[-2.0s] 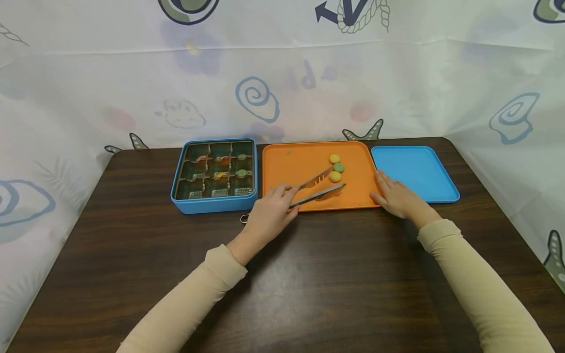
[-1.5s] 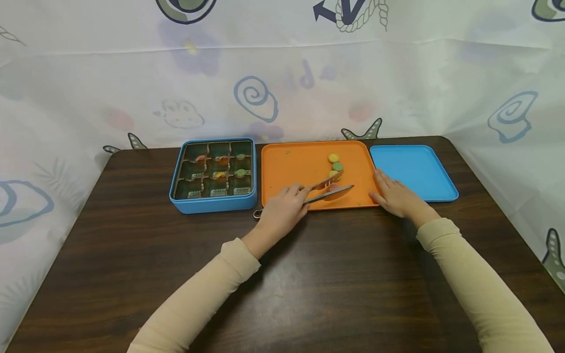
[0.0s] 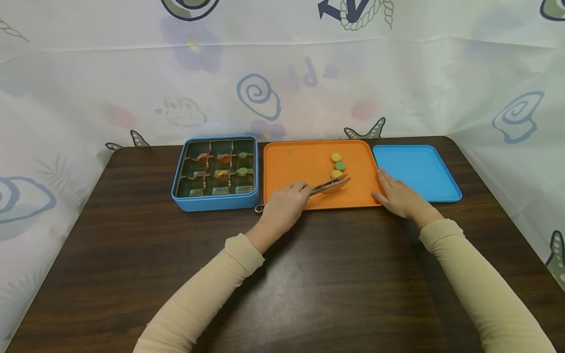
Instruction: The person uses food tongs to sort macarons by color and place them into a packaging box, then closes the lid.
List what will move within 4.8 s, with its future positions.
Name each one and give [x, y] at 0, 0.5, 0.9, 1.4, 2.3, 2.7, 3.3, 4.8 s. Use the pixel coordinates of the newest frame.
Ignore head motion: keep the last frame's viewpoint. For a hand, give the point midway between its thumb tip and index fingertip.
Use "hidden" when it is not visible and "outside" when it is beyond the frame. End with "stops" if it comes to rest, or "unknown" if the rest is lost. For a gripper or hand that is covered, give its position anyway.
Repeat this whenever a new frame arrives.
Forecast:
metal food tongs: [308, 192] [299, 188] [278, 182] [217, 177] [161, 189] [160, 189] [187, 185] [308, 181]
left hand: [303, 194] [296, 190] [277, 182] [220, 176] [161, 184] [159, 187] [184, 179] [304, 182]

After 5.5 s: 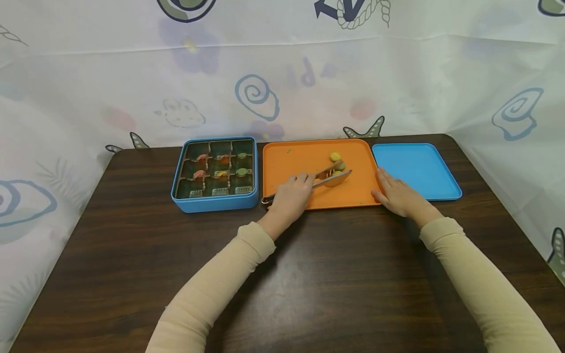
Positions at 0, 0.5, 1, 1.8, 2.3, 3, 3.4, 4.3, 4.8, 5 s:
metal food tongs: [311, 182] [310, 182] [308, 183] [297, 178] [244, 173] [197, 187] [197, 193] [216, 183] [253, 165] [267, 157]
yellow macaron: [336, 174] [337, 173] hidden hidden hidden hidden [241, 190] stops
left hand: [307, 183] [304, 184] [302, 184] [291, 180] [243, 172] [197, 185] [197, 191] [216, 179] [251, 162] [266, 155]

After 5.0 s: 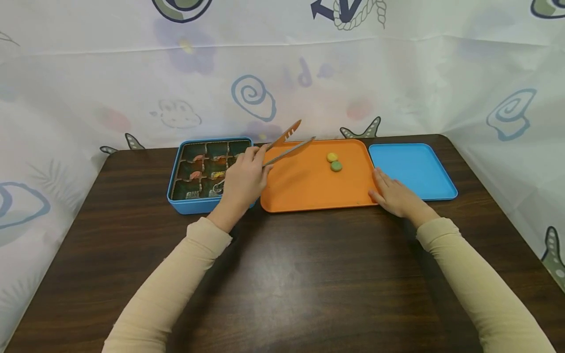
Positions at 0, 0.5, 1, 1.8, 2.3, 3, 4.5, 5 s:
metal food tongs: [264, 158] [298, 157] [310, 163] [314, 167] [309, 167] [293, 167] [169, 201] [171, 203]
left hand: [263, 156] [295, 155] [305, 163] [309, 169] [306, 168] [291, 167] [169, 199] [170, 202]

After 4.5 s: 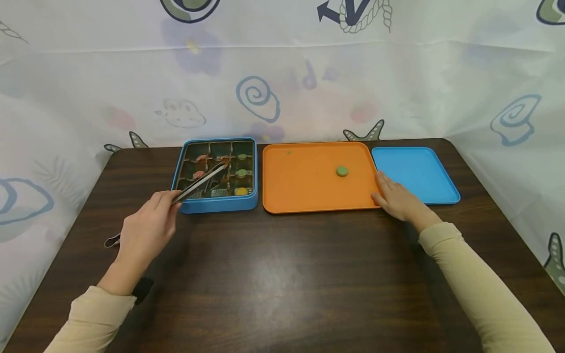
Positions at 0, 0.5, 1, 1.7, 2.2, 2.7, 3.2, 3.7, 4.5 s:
metal food tongs: [173, 200] [175, 202] [189, 196] [274, 184] [309, 178] [318, 177] [321, 178] [319, 179] [284, 167]
left hand: [172, 198] [173, 200] [191, 192] [273, 182] [306, 178] [314, 178] [317, 179] [319, 181] [282, 168]

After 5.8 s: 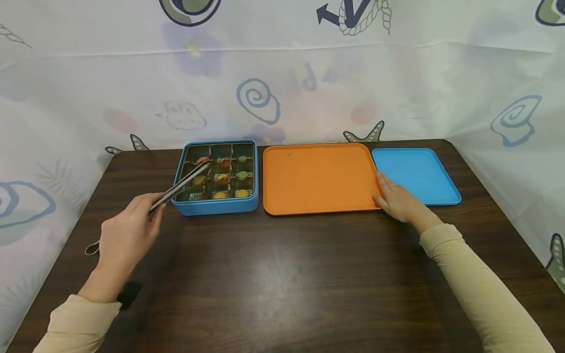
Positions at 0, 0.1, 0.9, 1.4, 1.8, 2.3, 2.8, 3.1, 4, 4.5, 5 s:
metal food tongs: [155, 204] [152, 205] [143, 212] [138, 201] [128, 202] [130, 208] [136, 209] [137, 210] [139, 213] stops
left hand: [155, 201] [152, 203] [144, 208] [137, 199] [127, 198] [123, 204] [129, 208] [131, 210] [131, 213] [131, 213] [137, 211]

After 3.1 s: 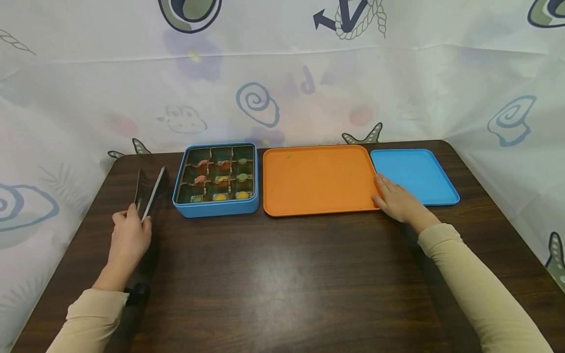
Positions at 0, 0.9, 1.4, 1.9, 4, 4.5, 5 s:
blue square box lid: [415, 176] [415, 176] [415, 176] [415, 176] hidden hidden [385, 156]
left hand: [133, 212] [133, 215] [133, 215] [139, 213] [289, 192] [305, 186] [288, 177]

